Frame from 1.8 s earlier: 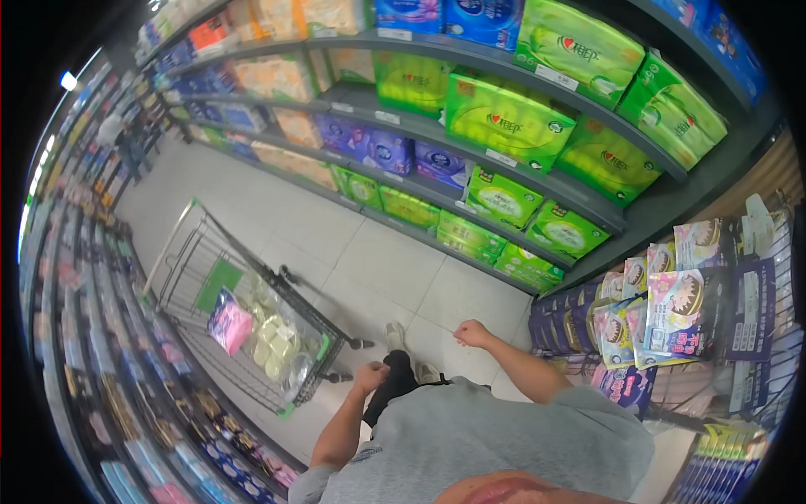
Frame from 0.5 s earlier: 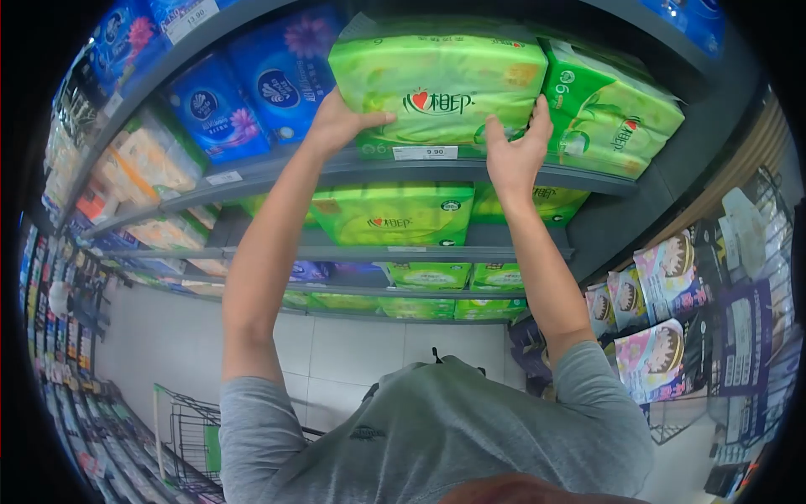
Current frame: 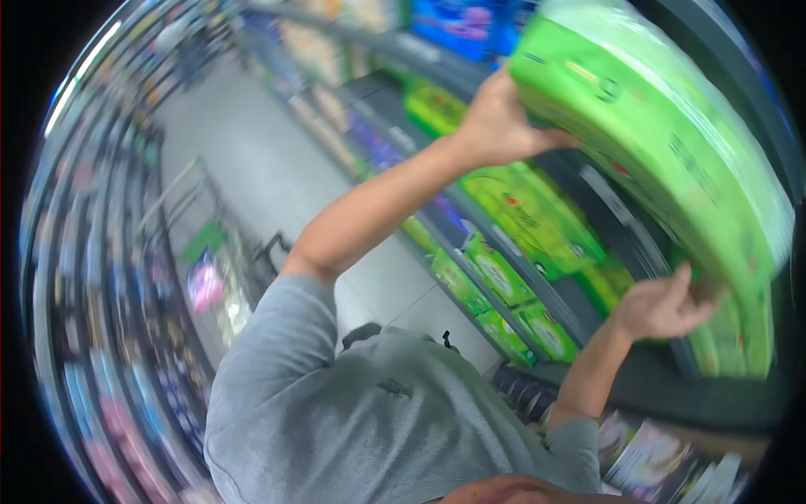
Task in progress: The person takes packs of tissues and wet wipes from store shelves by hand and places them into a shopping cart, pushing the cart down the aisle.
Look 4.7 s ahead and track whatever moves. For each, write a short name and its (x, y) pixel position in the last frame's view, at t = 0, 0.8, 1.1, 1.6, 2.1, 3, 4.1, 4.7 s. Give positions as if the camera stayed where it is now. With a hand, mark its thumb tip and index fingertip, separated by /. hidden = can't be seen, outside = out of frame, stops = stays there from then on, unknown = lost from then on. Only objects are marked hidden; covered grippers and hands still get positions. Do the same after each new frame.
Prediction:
green tissue multipack: (649, 151) (184, 298) (212, 373) (213, 355) (215, 315) (216, 306) stops
left hand: (575, 149)/(573, 80) (144, 363)/(127, 332) (182, 399)/(184, 390) (183, 369)/(194, 367) (192, 321)/(200, 324) (199, 319)/(190, 314) (239, 381)/(246, 393) (333, 356)/(331, 351)
right hand: (690, 267)/(724, 275) (227, 320)/(219, 269) (211, 364)/(215, 350) (207, 337)/(216, 338) (213, 293)/(218, 299) (217, 289)/(226, 288) (276, 384)/(281, 381) (462, 355)/(496, 341)

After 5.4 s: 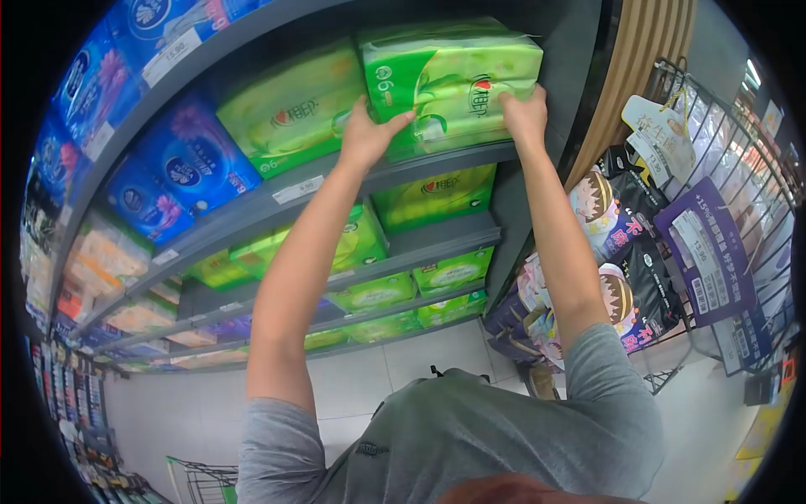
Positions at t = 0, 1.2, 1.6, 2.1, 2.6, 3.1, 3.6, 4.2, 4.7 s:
green tissue multipack with dark green end: (451, 91) (221, 272) (294, 448) outside outside outside outside outside outside
wire shopping cart with green trim: (204, 481) (204, 481) (204, 481) (204, 481) (204, 481) (204, 481) (204, 481) outside outside
left hand: (407, 114)/(371, 100) (216, 344)/(169, 325) (292, 489)/(279, 486) outside outside outside outside outside outside
right hand: (504, 93)/(529, 85) (326, 190)/(316, 167) (308, 388)/(300, 376) outside outside outside outside outside outside/(300, 498)

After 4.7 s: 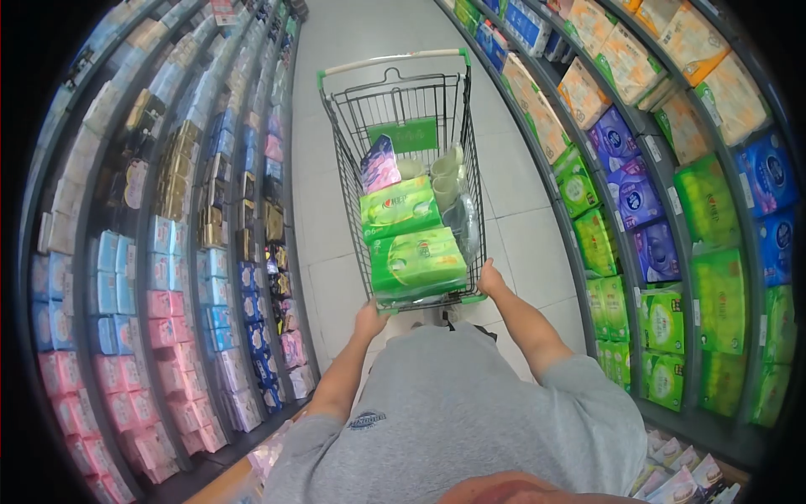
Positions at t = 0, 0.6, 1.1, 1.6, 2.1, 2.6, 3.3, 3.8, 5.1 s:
green tissue multipack: (780, 321) (780, 321) (780, 321) (780, 321) (780, 321) (784, 323) (781, 321) (778, 326) (517, 244)
wire shopping cart with green trim: (409, 189) (390, 155) stops
left hand: (387, 314)/(377, 303) (379, 320)/(373, 285) (426, 345)/(428, 336) (619, 316)/(624, 307) (728, 319)/(736, 311) (784, 311)/(790, 291) (788, 312)/(791, 293) (777, 309)/(782, 302) (489, 259)/(461, 233)
right hand: (480, 283)/(494, 259) (486, 294)/(496, 303) (528, 372)/(527, 378) (640, 370)/(640, 368) (726, 360)/(731, 358) (776, 357)/(779, 373) (780, 355)/(780, 365) (773, 368)/(775, 368) (572, 255)/(572, 229)

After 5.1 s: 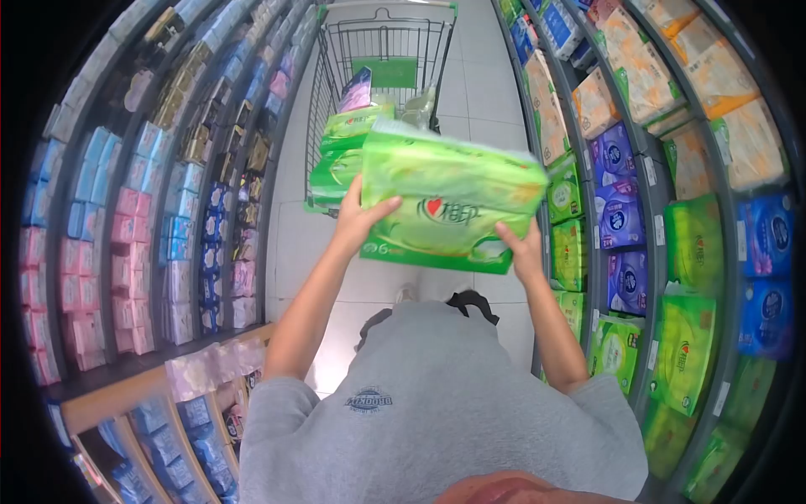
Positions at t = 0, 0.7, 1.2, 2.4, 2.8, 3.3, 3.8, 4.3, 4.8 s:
green tissue multipack: (447, 202) (389, 119) (390, 85) (390, 67) (378, 78) (362, 82) (358, 81) (367, 75) (367, 75)
pink and navy pouch: (356, 91) (356, 91) (356, 91) (341, 73) (343, 71) (345, 92) stops
wire shopping cart with green trim: (378, 107) (378, 107) (378, 107) (378, 107) (378, 107) (378, 107) (360, 120) (356, 107) (376, 94)
left hand: (398, 199)/(382, 171) (344, 98)/(355, 113) (364, 73)/(366, 85) (337, 74)/(335, 78) (336, 73)/(334, 70) (331, 95)/(322, 88) (307, 122)/(289, 117) (312, 135)/(297, 118) (375, 133)/(377, 129)
right hand: (501, 224)/(514, 202) (433, 93)/(440, 107) (417, 61)/(428, 69) (399, 52)/(417, 54) (387, 66)/(399, 67) (381, 74)/(389, 77) (370, 82)/(382, 83) (412, 155)/(410, 161) (470, 283)/(465, 283)

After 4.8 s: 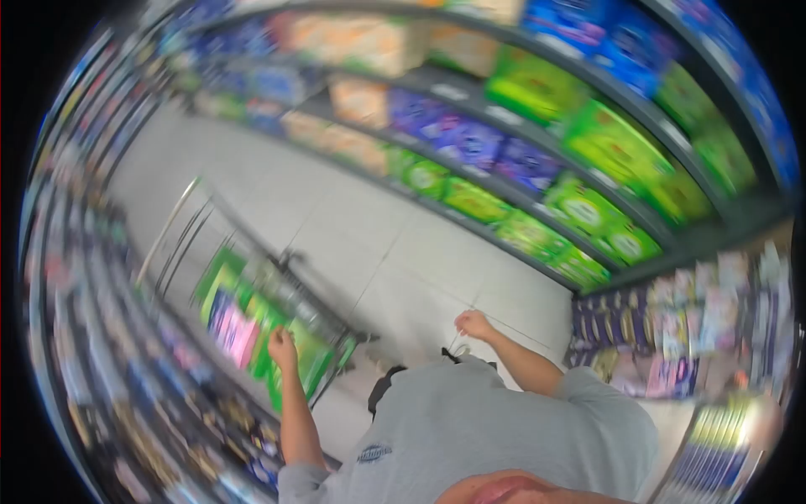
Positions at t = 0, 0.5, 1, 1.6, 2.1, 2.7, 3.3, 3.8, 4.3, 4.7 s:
green tissue multipack: (724, 157) (724, 157) (724, 157) (725, 158) (723, 158) (726, 150) (679, 149) (543, 293) (489, 320) (329, 360)
left hand: (287, 331)/(283, 326) (508, 321)/(505, 309) (686, 174)/(692, 161) (721, 143)/(714, 129) (722, 152)/(718, 141) (708, 139)/(712, 132) (660, 135)/(666, 108) (521, 326)/(509, 285) (465, 376)/(442, 344) (299, 399)/(286, 381)
right hand: (458, 321)/(456, 326) (562, 355)/(560, 363) (696, 225)/(698, 223) (736, 184)/(747, 190) (737, 177)/(739, 178) (742, 179)/(748, 181) (691, 202)/(702, 191) (578, 319)/(581, 293) (542, 328)/(535, 288) (368, 358)/(351, 308)

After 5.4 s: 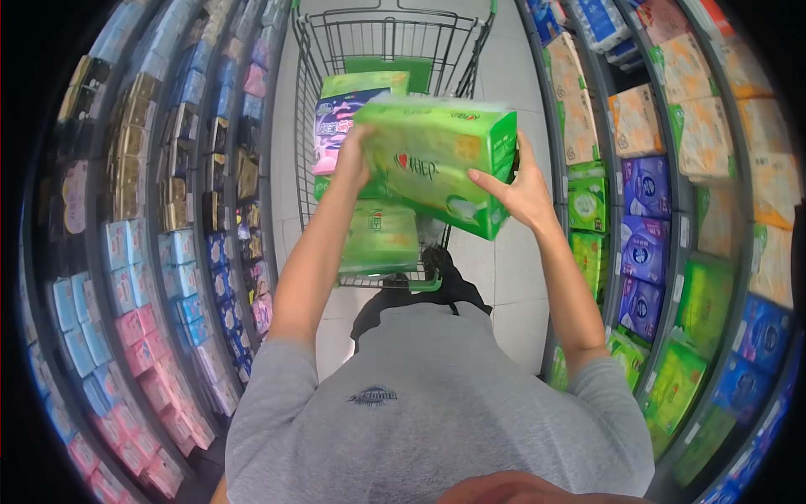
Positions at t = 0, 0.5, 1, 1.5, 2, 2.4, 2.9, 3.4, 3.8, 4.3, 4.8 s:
green tissue multipack: (435, 164) (448, 99) (435, 96) (439, 94) (438, 101) stops
pink and navy pouch: (338, 130) (338, 130) (338, 130) (338, 130) (338, 130) (350, 132) (351, 126) (354, 78) stops
wire shopping cart with green trim: (384, 145) (384, 145) (384, 145) (384, 145) (382, 145) (382, 144) (382, 142) (382, 142) (382, 142) (387, 129) (384, 124)
left hand: (372, 128)/(381, 118) (468, 38)/(463, 41) (442, 49)/(434, 50) (436, 101)/(421, 85) (306, 244)/(297, 236) (335, 156)/(339, 164) (338, 153)/(340, 157) (343, 113)/(340, 113) (348, 140)/(336, 138) (320, 283)/(318, 283) (331, 265)/(333, 258)
right hand: (474, 176)/(511, 129) (431, 133)/(471, 113) (438, 120)/(467, 100) (447, 134)/(454, 126) (437, 267)/(453, 246) (443, 271)/(451, 258) (368, 152)/(386, 144) (367, 104)/(372, 97) (379, 125)/(393, 107) (434, 268)/(448, 258) (452, 256)/(456, 254)

